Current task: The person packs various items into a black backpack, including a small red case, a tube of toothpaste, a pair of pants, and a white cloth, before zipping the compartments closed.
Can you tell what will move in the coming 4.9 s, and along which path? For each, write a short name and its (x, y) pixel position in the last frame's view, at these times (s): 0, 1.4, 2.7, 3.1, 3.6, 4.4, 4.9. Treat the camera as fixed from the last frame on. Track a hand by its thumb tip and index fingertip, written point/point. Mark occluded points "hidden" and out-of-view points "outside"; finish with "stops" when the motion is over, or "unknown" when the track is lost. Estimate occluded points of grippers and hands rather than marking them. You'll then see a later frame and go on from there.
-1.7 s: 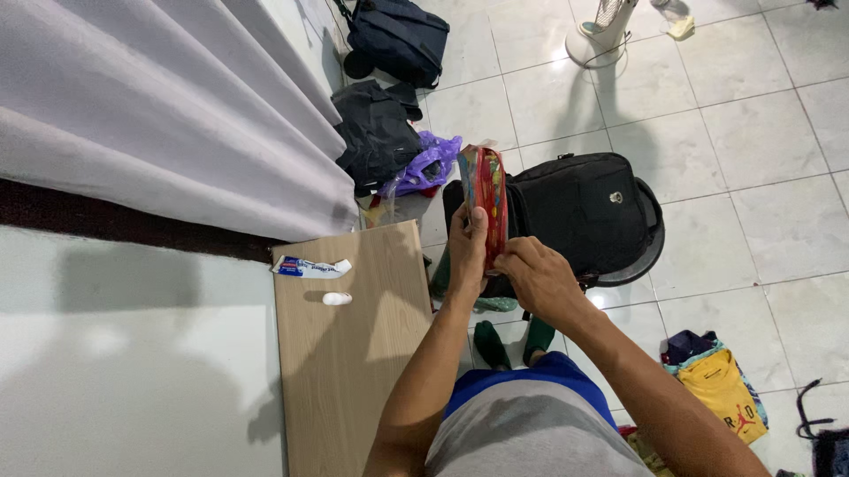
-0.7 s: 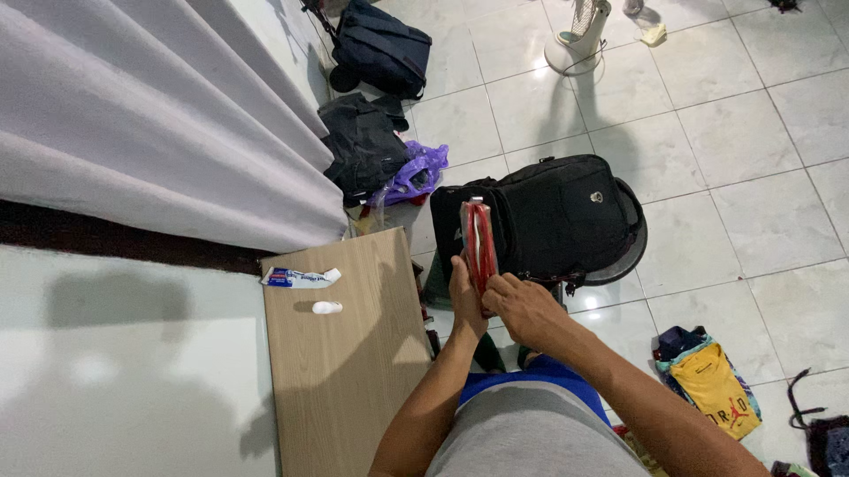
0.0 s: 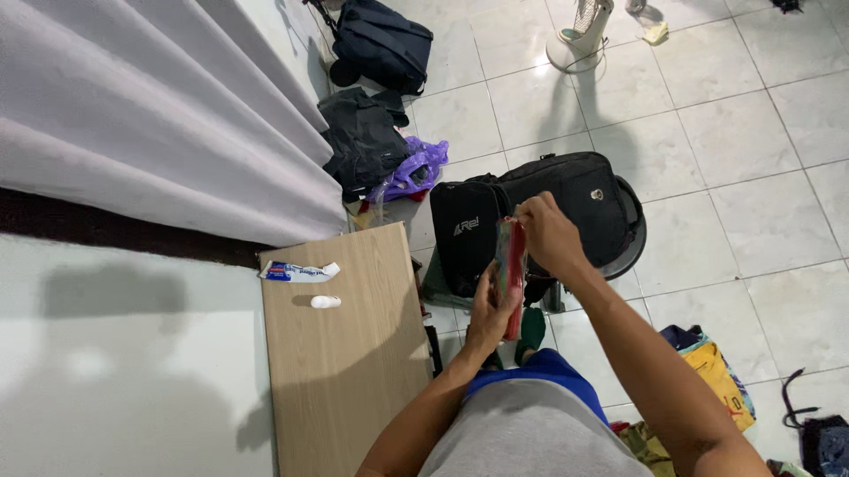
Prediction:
small red zippered case: (511, 274) (468, 228) hidden hidden hidden hidden hidden
small white bottle: (325, 302) (325, 302) (317, 310) (404, 301) (459, 306) (480, 262) (469, 259)
white and blue toothpaste tube: (299, 273) (299, 273) (299, 273) (299, 273) (299, 273) (299, 273) (301, 292)
black backpack: (536, 223) (522, 219) (515, 223) (515, 223) (515, 223) (530, 227) (524, 238)
left hand: (516, 292)/(498, 261) (459, 258)/(448, 243) (351, 305)/(335, 301) (458, 310)/(453, 309) (486, 320)/(480, 307) (484, 276)/(472, 251) (367, 294)/(349, 285)
right hand: (521, 215)/(523, 213) (467, 260)/(480, 225) (538, 309)/(540, 296) (439, 304)/(432, 285) (480, 287)/(484, 294) (484, 244)/(487, 234) (527, 282)/(525, 261)

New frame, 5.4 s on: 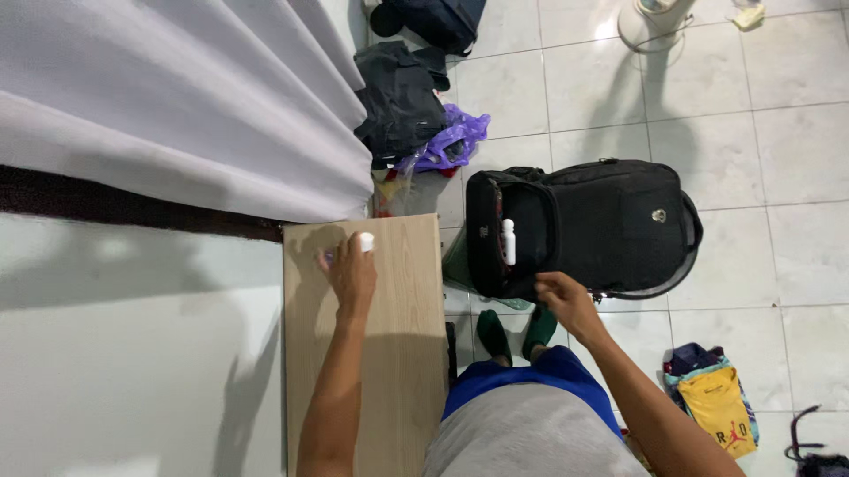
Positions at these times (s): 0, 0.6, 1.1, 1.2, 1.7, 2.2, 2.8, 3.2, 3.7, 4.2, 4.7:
white and blue toothpaste tube: (346, 249) (579, 259) (526, 234) (529, 229) (534, 236) stops
black backpack: (580, 231) (579, 238) (577, 241) (576, 243) (570, 226) (574, 246) (570, 241) (572, 247) (571, 245) (561, 240) (565, 238)
left hand: (369, 252)/(359, 235) (504, 230)/(480, 207) (500, 247)/(490, 217) (502, 247)/(498, 217) (492, 240)/(490, 218) (491, 278)/(504, 251) (470, 290)/(477, 270) (473, 300)/(485, 278) (486, 296)/(480, 289) (491, 299)/(484, 288) (489, 287)/(495, 297)
right hand: (539, 291)/(537, 277) (533, 252)/(537, 251) (506, 255)/(518, 227) (503, 254)/(509, 229) (521, 269)/(523, 261) (483, 292)/(486, 303) (491, 294)/(501, 296) (496, 302)/(498, 307) (501, 306)/(502, 308) (501, 307)/(507, 307) (511, 303)/(512, 298)

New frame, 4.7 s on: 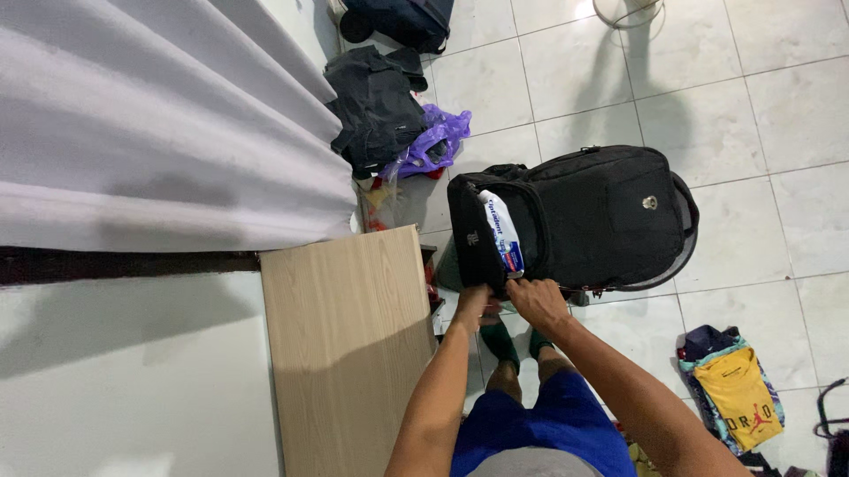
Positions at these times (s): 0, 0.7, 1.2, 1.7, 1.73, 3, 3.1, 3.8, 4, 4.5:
black backpack: (565, 223) (559, 220) (567, 212) (564, 212) (562, 209) (550, 221) (542, 218) (567, 235) stops
left hand: (492, 279)/(500, 288) (468, 284)/(476, 287) (525, 265)/(512, 258) (515, 279)/(511, 274) (518, 269)/(509, 267) (512, 228)/(505, 237) (512, 238)/(505, 236) (514, 276)/(503, 234) (514, 277)/(504, 237) (556, 291)/(546, 253)
right hand: (515, 294)/(516, 289) (524, 278)/(529, 275) (534, 268)/(538, 267) (528, 196)/(524, 190) (527, 196)/(524, 189) (465, 186)/(471, 182) (475, 198)/(477, 186) (556, 283)/(554, 250) (560, 288)/(558, 254) (580, 287)/(568, 251)

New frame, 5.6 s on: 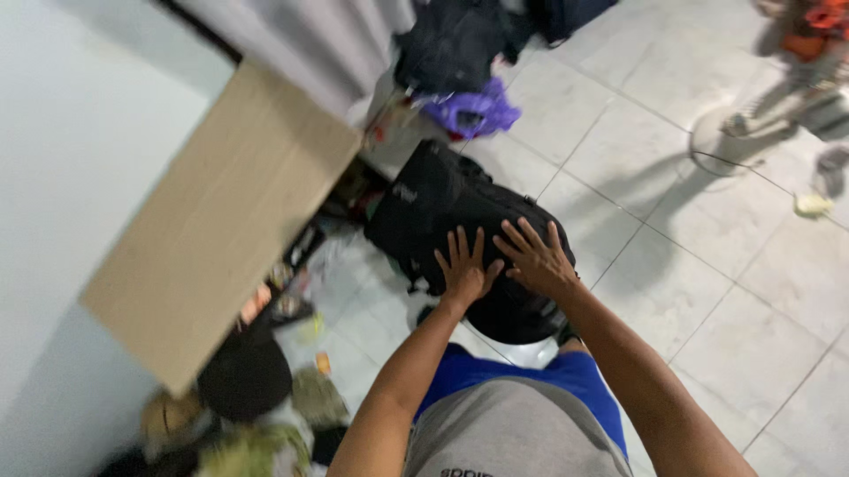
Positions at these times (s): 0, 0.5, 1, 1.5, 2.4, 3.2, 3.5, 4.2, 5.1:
left hand: (500, 263)/(478, 232) (538, 218)/(519, 195) (533, 161)/(506, 158) (526, 150)/(500, 164) (505, 144)/(493, 179) (490, 131)/(479, 167) (484, 127)/(466, 157) (510, 157)/(496, 193) (517, 160)/(501, 189)
right hand: (509, 275)/(496, 239) (558, 214)/(532, 201) (546, 167)/(522, 159) (528, 142)/(487, 151) (453, 100)/(464, 132) (449, 90)/(456, 119) (453, 93)/(463, 119) (450, 105)/(434, 126) (459, 109)/(454, 104)

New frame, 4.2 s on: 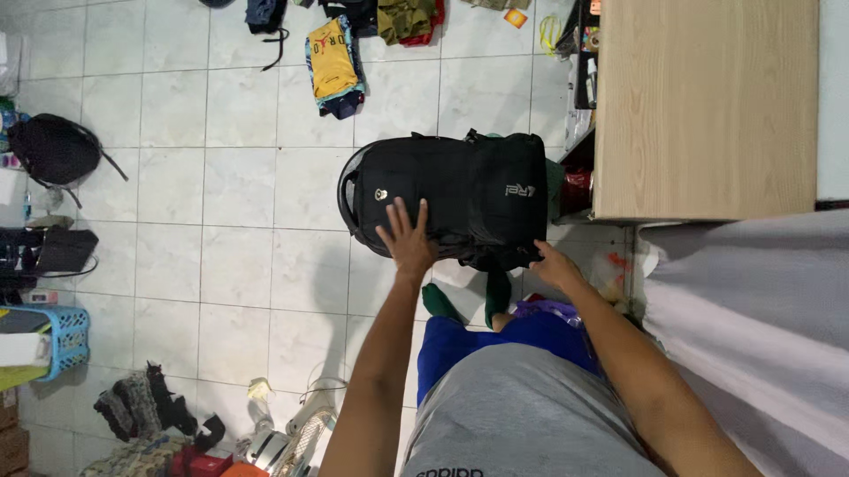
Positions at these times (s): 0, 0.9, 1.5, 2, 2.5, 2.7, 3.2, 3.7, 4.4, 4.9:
left hand: (434, 244)/(422, 203) (423, 243)/(421, 209) (436, 238)/(435, 199) (440, 242)/(439, 202) (450, 241)/(456, 202) (451, 240)/(459, 204) (447, 245)/(457, 208) (476, 233)/(467, 189) (467, 237)/(467, 223) (471, 238)/(468, 223)
right hand: (526, 263)/(532, 236) (514, 264)/(524, 267) (511, 249)/(511, 261) (498, 251)/(502, 247) (488, 247)/(486, 244) (478, 241)/(477, 241) (479, 202)/(481, 195) (509, 161)/(517, 141) (530, 134)/(549, 118) (529, 131)/(546, 119)

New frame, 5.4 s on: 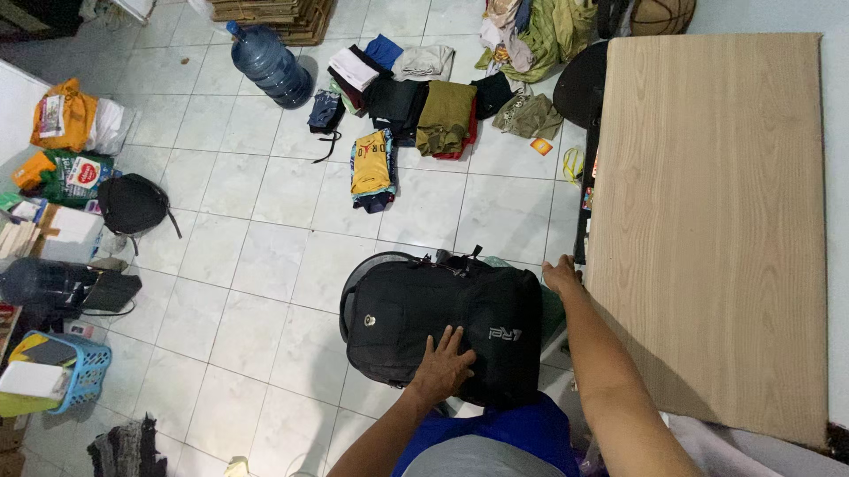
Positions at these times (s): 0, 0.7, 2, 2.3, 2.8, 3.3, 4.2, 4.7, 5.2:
black backpack: (444, 330) (444, 330) (444, 320) (441, 321) (440, 318) (438, 320) (428, 316) (433, 315) (449, 323)
left hand: (471, 374)/(471, 358) (474, 369)/(473, 363) (476, 369)/(475, 352) (484, 373)/(477, 357) (488, 349)/(467, 337) (480, 345)/(472, 340) (494, 354)/(491, 347) (503, 355)/(495, 348) (487, 352)/(473, 351)
right hand: (544, 260)/(566, 252) (517, 297)/(525, 284) (486, 356)/(486, 349) (474, 329)/(474, 323) (466, 309)/(463, 307) (471, 293)/(474, 296) (502, 274)/(511, 277) (511, 277)/(514, 278) (497, 376)/(520, 341)

